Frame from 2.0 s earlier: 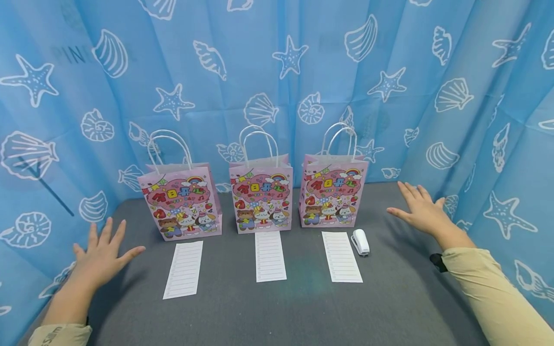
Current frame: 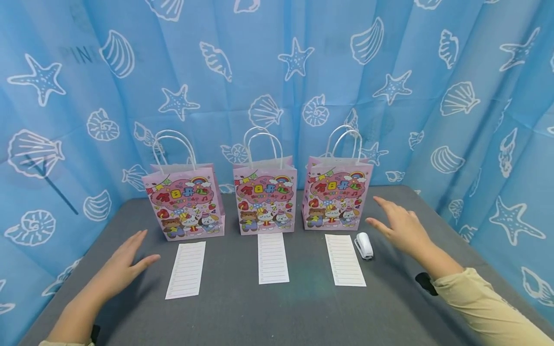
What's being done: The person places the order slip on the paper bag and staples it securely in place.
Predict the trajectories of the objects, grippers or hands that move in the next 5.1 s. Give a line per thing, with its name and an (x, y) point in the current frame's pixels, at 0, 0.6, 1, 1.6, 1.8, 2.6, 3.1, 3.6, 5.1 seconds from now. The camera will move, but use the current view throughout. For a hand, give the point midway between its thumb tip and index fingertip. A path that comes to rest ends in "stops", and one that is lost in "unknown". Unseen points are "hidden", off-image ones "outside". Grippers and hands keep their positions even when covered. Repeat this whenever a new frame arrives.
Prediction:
right hand: (376, 208) (364, 215) (355, 218) (338, 222) (334, 224) unknown

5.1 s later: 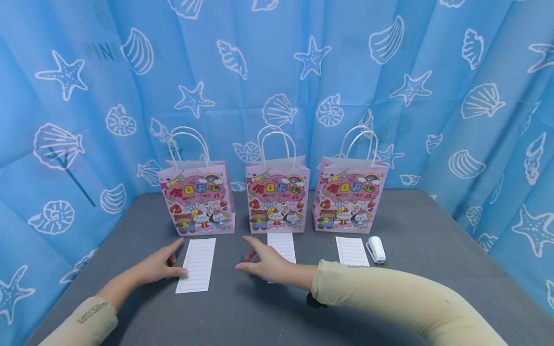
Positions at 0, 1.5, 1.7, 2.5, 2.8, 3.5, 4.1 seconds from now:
white lined order slip: (197, 265) (196, 266) (194, 267) (197, 264) (198, 257) (202, 237) (203, 225)
left hand: (190, 256) (196, 255) (198, 256) (194, 249) (194, 243) (196, 226) (193, 211)
right hand: (245, 251) (215, 257) (215, 258) (218, 247) (219, 240) (218, 219) (220, 206)

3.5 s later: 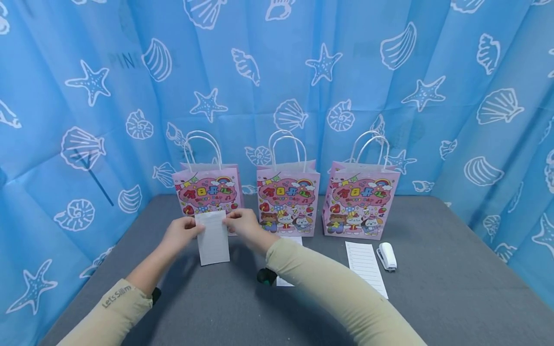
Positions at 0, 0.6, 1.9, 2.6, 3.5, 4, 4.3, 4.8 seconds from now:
white lined order slip: (213, 237) (215, 225) (212, 199) (210, 195) (214, 195) stops
left hand: (208, 227) (205, 212) (194, 164) (201, 174) (206, 175) stops
right hand: (229, 221) (231, 207) (225, 185) (224, 181) (225, 169) (226, 169) (232, 159) (270, 142)

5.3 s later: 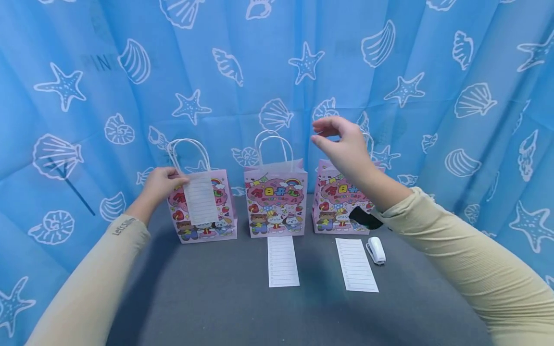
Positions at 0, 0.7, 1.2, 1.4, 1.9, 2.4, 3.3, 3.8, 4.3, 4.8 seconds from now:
small white stapler: (376, 251) (376, 251) (376, 251) (376, 251) (376, 251) (376, 251) (372, 249) (371, 249) (369, 244) (365, 238)
right hand: (318, 132) (373, 156) (382, 177) (383, 188) (382, 214) (383, 232) (381, 250) (380, 252) (376, 246) (372, 239)

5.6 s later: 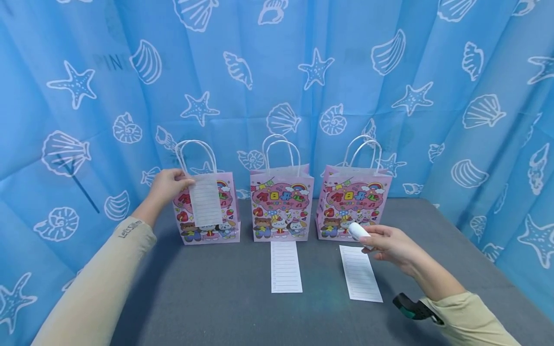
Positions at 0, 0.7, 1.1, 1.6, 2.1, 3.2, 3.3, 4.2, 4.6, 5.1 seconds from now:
small white stapler: (360, 235) (343, 223) (334, 219) (324, 219) (320, 217) (288, 198) (286, 198) (256, 192) (240, 184) (230, 177)
right hand: (365, 233) (346, 222) (339, 215) (331, 211) (326, 205) (292, 194) (290, 193) (260, 190) (243, 184) (231, 179)

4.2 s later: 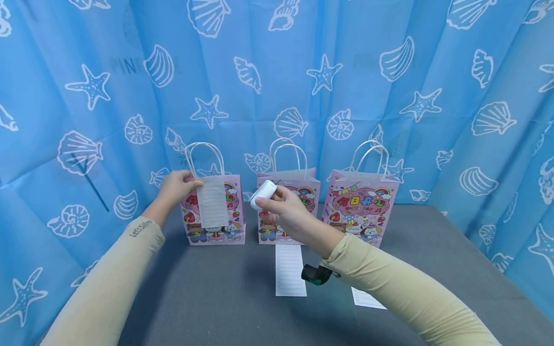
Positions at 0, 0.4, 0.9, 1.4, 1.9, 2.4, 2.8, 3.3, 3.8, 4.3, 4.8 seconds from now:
small white stapler: (263, 194) (248, 186) (237, 179) (226, 175) (213, 174) (207, 175) (203, 178) stops
right hand: (266, 193) (250, 186) (239, 181) (227, 175) (213, 175) (208, 177) (208, 182) stops

